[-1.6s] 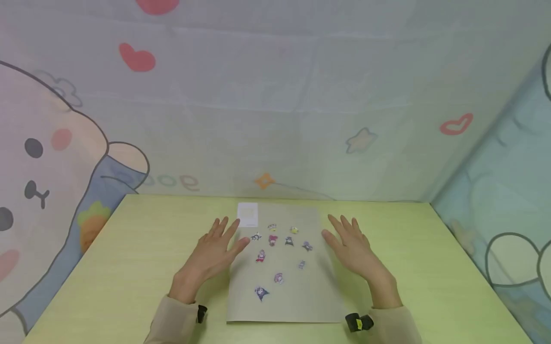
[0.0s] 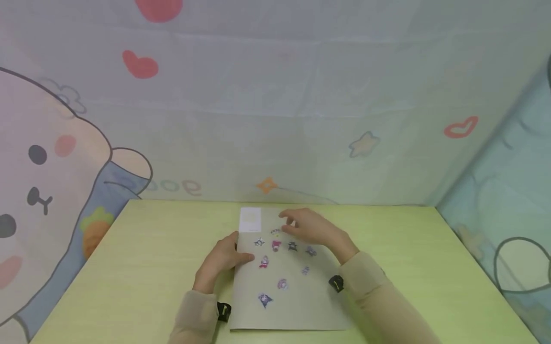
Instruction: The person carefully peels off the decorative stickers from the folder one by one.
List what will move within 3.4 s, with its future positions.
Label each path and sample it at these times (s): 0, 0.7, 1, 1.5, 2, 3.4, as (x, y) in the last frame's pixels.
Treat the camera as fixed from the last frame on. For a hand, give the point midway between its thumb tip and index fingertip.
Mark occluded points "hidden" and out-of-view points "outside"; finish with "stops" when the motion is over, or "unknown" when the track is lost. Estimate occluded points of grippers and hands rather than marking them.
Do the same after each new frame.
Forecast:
pale white cartoon sticker: (275, 233) (275, 232) (274, 232) (276, 228) (297, 220) (347, 227)
right hand: (288, 219) (281, 228) (282, 227) (286, 223) (304, 217) (349, 223)

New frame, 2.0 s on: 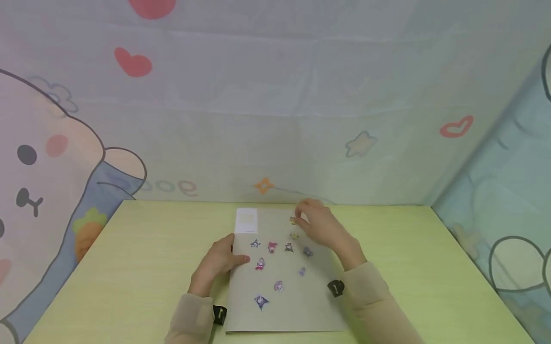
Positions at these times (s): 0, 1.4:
pale white cartoon sticker: (294, 221) (343, 227)
right hand: (301, 217) (346, 223)

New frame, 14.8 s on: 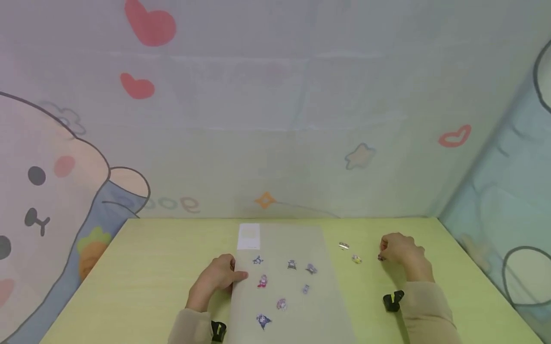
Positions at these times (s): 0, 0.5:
right hand: (382, 247) (373, 238)

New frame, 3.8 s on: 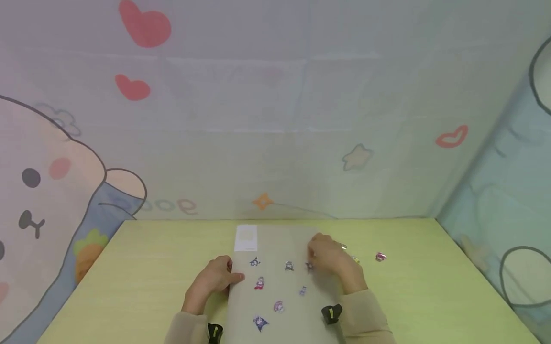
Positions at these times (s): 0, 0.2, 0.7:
purple cartoon sticker: (310, 267) (315, 263) (341, 253)
right hand: (317, 254) (323, 251) (344, 241)

